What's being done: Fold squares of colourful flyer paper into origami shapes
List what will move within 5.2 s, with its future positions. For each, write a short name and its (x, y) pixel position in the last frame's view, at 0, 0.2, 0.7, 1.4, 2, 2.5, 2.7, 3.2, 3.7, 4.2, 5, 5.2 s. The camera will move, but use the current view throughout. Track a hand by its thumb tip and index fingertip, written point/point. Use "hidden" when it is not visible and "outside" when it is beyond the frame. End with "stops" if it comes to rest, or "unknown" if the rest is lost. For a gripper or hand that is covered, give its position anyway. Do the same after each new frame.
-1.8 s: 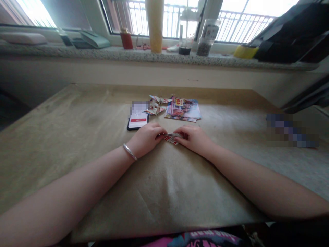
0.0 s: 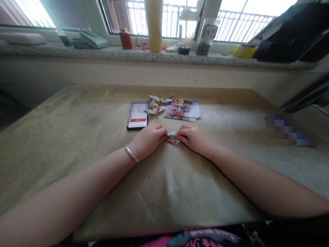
left hand: (166, 136)/(164, 138) (166, 136)/(164, 138) (164, 137)/(164, 138) (164, 135)/(166, 136) (169, 137)/(169, 136) (167, 136)/(168, 136) (166, 136)/(166, 137) (162, 138)/(167, 138) (165, 140)/(168, 140) (163, 138)/(169, 137) stops
right hand: (177, 137)/(176, 140) (178, 137)/(178, 139) (180, 137)/(181, 139) (183, 137)/(177, 136) (177, 134)/(176, 134) (178, 132)/(175, 133) (178, 133)/(178, 133) (180, 135)/(177, 136) (182, 136)/(179, 138) (183, 133)/(179, 132) (182, 136)/(178, 136) (181, 137)/(176, 137)

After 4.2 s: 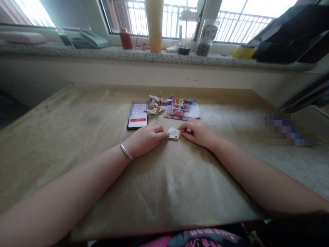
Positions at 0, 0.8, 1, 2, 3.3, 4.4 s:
left hand: (164, 137)/(169, 136) (168, 140)/(171, 136) (170, 140)/(171, 136) (170, 134)/(170, 133) (171, 138)/(170, 139) (173, 137)/(171, 136)
right hand: (183, 133)/(179, 131) (183, 136)/(178, 135) (182, 136)/(177, 136) (177, 135)/(175, 136) (174, 139)/(173, 141) (174, 139)/(173, 138)

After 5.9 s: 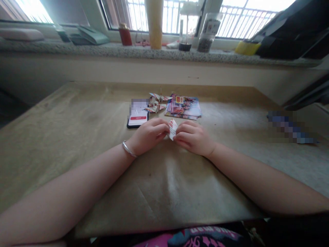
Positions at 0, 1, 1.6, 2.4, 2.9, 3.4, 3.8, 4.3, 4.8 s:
left hand: (167, 132)/(169, 134) (166, 138)/(170, 138) (165, 138)/(170, 136) (166, 141)/(176, 136) (167, 142)/(175, 138) (163, 141)/(169, 140) (164, 141)/(171, 140) (165, 138)/(173, 136) (165, 139)/(172, 133)
right hand: (176, 140)/(175, 142) (176, 138)/(170, 132) (176, 137)/(174, 124) (178, 133)/(170, 125) (174, 134)/(171, 124) (174, 133)/(171, 124) (174, 138)/(173, 131) (173, 141)/(173, 133) (179, 135)/(172, 129)

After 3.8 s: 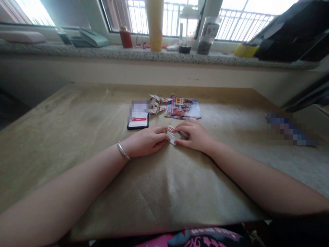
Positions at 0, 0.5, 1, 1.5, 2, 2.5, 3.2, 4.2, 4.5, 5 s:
left hand: (164, 143)/(171, 142) (165, 140)/(173, 138) (165, 141)/(172, 135) (168, 142)/(171, 130) (167, 140)/(169, 131) (165, 140)/(169, 133) (168, 145)/(174, 136) (167, 135)/(169, 131) (167, 134)/(169, 120) (168, 135)/(172, 123)
right hand: (175, 140)/(173, 133) (173, 143)/(173, 134) (179, 137)/(172, 130) (178, 134)/(173, 130) (179, 134)/(174, 131) (183, 136)/(182, 139) (180, 133)/(175, 128) (179, 133)/(180, 130) (178, 134)/(179, 132) (178, 133)/(177, 127)

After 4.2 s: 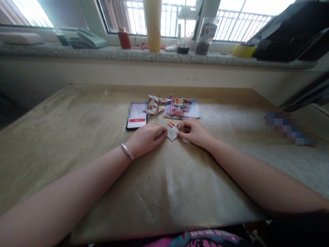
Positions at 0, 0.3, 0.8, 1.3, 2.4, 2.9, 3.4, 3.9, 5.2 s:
partly folded flyer paper piece: (172, 131) (170, 131) (170, 132) (170, 132) (170, 133) (170, 135) (171, 136) (171, 138) (173, 136)
left hand: (165, 136)/(167, 132) (165, 135)/(167, 122) (166, 136)/(170, 124) (167, 137)/(169, 130) (166, 134)/(169, 136) (165, 137)/(168, 138) (163, 138)/(168, 138) (160, 140)/(168, 138) (165, 140)/(172, 134)
right hand: (177, 134)/(178, 131) (176, 135)/(177, 133) (176, 135)/(175, 128) (176, 135)/(173, 133) (174, 136)/(170, 136) (175, 137)/(170, 138) (176, 137)/(173, 139) (180, 137)/(176, 140) (177, 138)/(173, 132)

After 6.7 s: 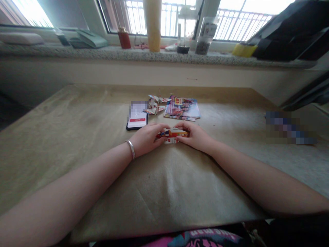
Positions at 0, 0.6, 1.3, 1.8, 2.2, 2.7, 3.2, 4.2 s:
left hand: (165, 138)/(169, 130) (166, 139)/(169, 140) (165, 140)/(169, 142) (163, 134)/(167, 137) (168, 140)/(174, 141) (164, 137)/(169, 137) stops
right hand: (177, 138)/(174, 130) (181, 138)/(176, 138) (178, 140)/(175, 141) (177, 137)/(176, 137) (177, 136)/(177, 131) (178, 132)/(179, 128) (178, 133)/(178, 127) (179, 133)/(180, 134)

